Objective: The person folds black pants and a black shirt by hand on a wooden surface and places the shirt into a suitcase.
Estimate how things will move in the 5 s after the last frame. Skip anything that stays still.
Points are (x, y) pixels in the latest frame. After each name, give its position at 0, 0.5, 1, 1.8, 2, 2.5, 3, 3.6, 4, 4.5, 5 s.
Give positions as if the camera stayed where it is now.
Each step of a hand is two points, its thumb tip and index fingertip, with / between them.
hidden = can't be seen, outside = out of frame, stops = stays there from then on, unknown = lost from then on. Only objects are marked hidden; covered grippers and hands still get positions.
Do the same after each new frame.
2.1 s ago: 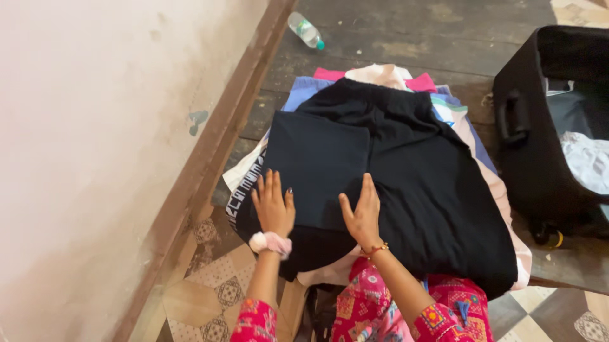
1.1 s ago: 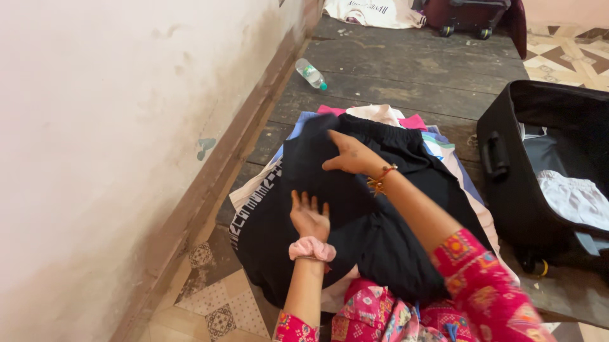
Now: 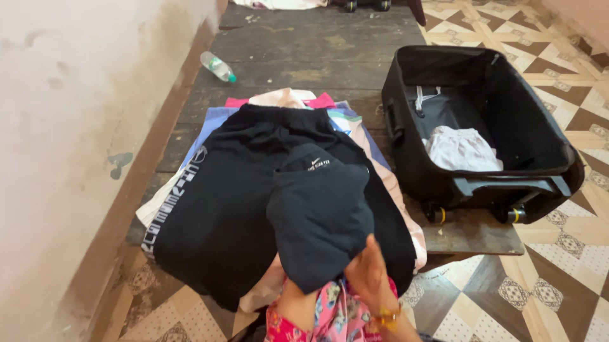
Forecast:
black t-shirt: (319, 217) (330, 218) (333, 224) (333, 218) (333, 221) (333, 226) (337, 228) (328, 223) (322, 227) (320, 222) (335, 227)
left hand: (303, 206)/(320, 198) (271, 226)/(292, 219) (303, 254)/(283, 239) (286, 217)/(275, 218) (279, 195)/(265, 195) (283, 194)/(278, 187) (288, 201)/(281, 196) (274, 194)/(271, 192) (266, 192)/(262, 194) (259, 208)/(257, 212) (301, 261)/(283, 258)
right hand: (372, 238)/(352, 226) (359, 236)/(366, 231) (375, 246)/(381, 246) (388, 240)/(389, 235) (395, 205)/(399, 196) (358, 176)/(347, 171) (363, 181)/(351, 178) (342, 176)/(340, 164) (335, 165)/(335, 171) (370, 180)/(377, 176) (388, 247)/(386, 250)

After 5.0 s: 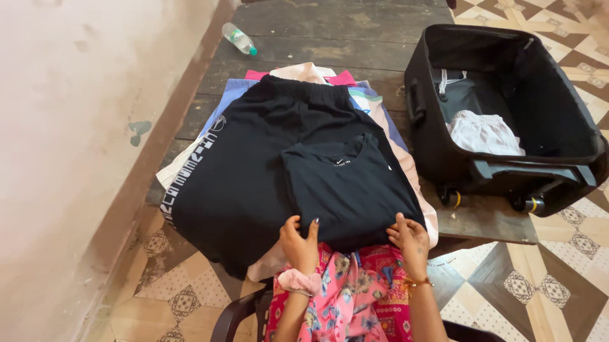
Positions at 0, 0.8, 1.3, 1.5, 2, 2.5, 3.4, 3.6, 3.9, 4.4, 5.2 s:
black t-shirt: (349, 193) (350, 186) (349, 192) (346, 192) (341, 198) (342, 192) (528, 63) (526, 47) (476, 84) (461, 87) (461, 87)
open black suitcase: (504, 114) (504, 114) (504, 114) (504, 114) (504, 114) (504, 114) (504, 114) (504, 114) (504, 114) (504, 114) (500, 97)
left hand: (314, 222)/(296, 218) (308, 235)/(305, 233) (307, 225)/(307, 223) (304, 218)/(294, 212) (308, 197)/(301, 182) (320, 195)/(306, 171) (479, 54)/(482, 7) (481, 39)/(480, 1) (447, 69)/(453, 55) (445, 111)/(449, 102) (351, 180)/(346, 167)
right hand: (401, 216)/(398, 220) (408, 215)/(405, 214) (419, 214)/(413, 211) (421, 206)/(411, 203) (377, 183)/(385, 186) (376, 184)/(370, 179) (590, 63)/(576, 52) (575, 46)/(573, 24) (504, 91)/(515, 73) (498, 81)/(496, 73) (440, 136)/(458, 141)

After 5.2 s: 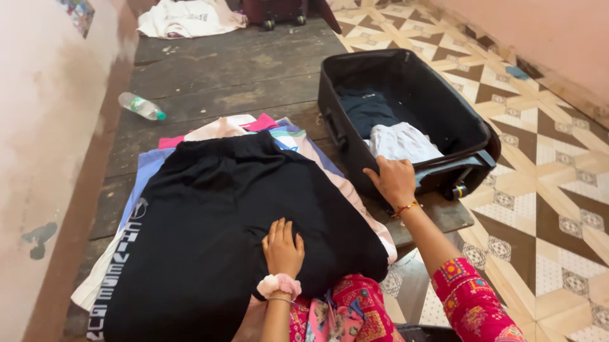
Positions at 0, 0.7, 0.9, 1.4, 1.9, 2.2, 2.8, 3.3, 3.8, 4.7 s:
black pants with white lettering: (238, 219) (238, 219) (238, 219) (238, 219) (238, 219) (238, 219) (238, 219) (238, 219) (238, 219) (263, 218)
open black suitcase: (402, 122) (389, 121) (391, 122) (405, 124) (417, 123) (416, 131) stops
left hand: (297, 234)/(289, 222) (296, 233)/(288, 222) (297, 232)/(288, 221) (298, 232)/(290, 221) (300, 231)/(293, 220) (301, 230)/(293, 220) (301, 228)/(294, 217) (274, 238)/(260, 220) (204, 184)/(194, 168) (158, 186)/(146, 180)
right hand: (364, 169)/(381, 170) (364, 162)/(382, 168) (356, 161)/(371, 166) (366, 181)/(378, 169) (383, 186)/(394, 180) (391, 156)/(390, 151) (389, 120)/(391, 109) (309, 240)/(309, 211) (282, 175)/(285, 158) (323, 141)/(324, 131)

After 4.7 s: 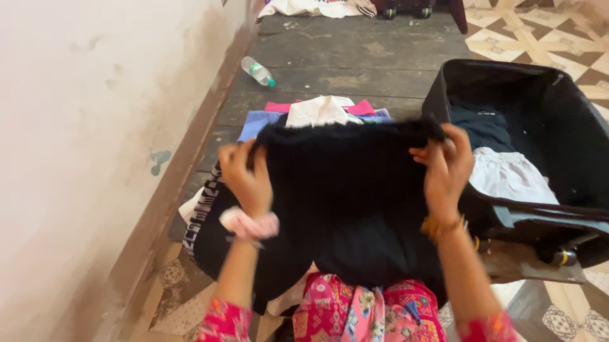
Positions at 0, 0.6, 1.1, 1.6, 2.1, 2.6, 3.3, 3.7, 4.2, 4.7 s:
black pants with white lettering: (338, 204) (380, 235) (381, 185) (385, 176) (372, 190) (344, 160) (341, 194) (349, 203) (353, 204) (344, 182)
left hand: (265, 151)/(257, 143) (262, 136)/(260, 124) (242, 3)/(237, 4) (275, 75)/(265, 62) (291, 153)/(276, 149) (302, 113)/(298, 94) (336, 218)/(329, 209) (369, 284)/(344, 272) (328, 250)/(317, 242) (268, 181)/(222, 165)
right hand: (426, 144)/(430, 135) (503, 146)/(525, 136) (538, 68)/(572, 54) (516, 102)/(514, 84) (457, 158)/(486, 147) (376, 114)/(383, 101) (435, 235)/(443, 225) (446, 296)/(470, 287) (447, 271)/(464, 259) (387, 175)/(429, 153)

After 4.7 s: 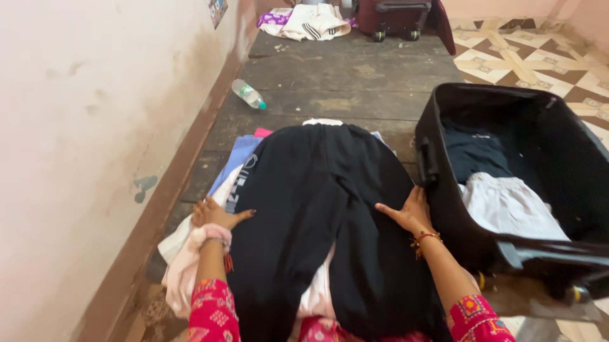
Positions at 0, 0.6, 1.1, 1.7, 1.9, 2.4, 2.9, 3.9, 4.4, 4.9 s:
black pants with white lettering: (333, 214) (322, 216) (321, 205) (325, 205) (329, 203) (329, 203) (328, 201) (335, 207) (327, 210) (318, 225)
pale pink garment: (319, 290) (312, 294) (309, 280) (318, 280) stops
left hand: (254, 213)/(206, 197) (246, 205)/(223, 207) (249, 172)/(227, 173) (275, 183)/(253, 164) (295, 229)/(283, 211) (254, 290)/(247, 281) (221, 327)/(187, 313) (237, 338)/(215, 310) outside outside
right hand: (378, 207)/(420, 183) (373, 198)/(388, 194) (370, 178)/(387, 171) (368, 181)/(393, 159) (359, 220)/(372, 195) (373, 291)/(378, 270) (361, 326)/(363, 313) outside/(270, 335) (305, 316)/(287, 313) outside

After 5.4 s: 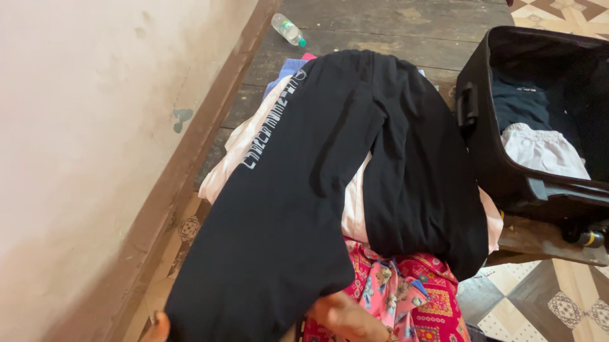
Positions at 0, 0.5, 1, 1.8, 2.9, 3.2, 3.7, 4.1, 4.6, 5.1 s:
black pants with white lettering: (357, 152) (357, 148) (360, 118) (360, 118) (361, 123) (362, 106) (357, 139) (361, 155) stops
left hand: (198, 315)/(202, 303) (217, 286)/(229, 282) (274, 95)/(292, 100) (310, 130)/(305, 128) (302, 29)/(302, 30) outside (304, 50)/(299, 34) (301, 124)/(304, 112) (253, 191)/(257, 172) (272, 167)/(269, 153)
right hand: (326, 297)/(308, 281) (338, 252)/(315, 253) (367, 117)/(333, 129) (383, 108)/(383, 105) (416, 57)/(423, 48) (432, 21)/(430, 2) (391, 54)/(396, 42) (370, 102)/(373, 91) (323, 216)/(321, 195) (317, 190)/(313, 180)

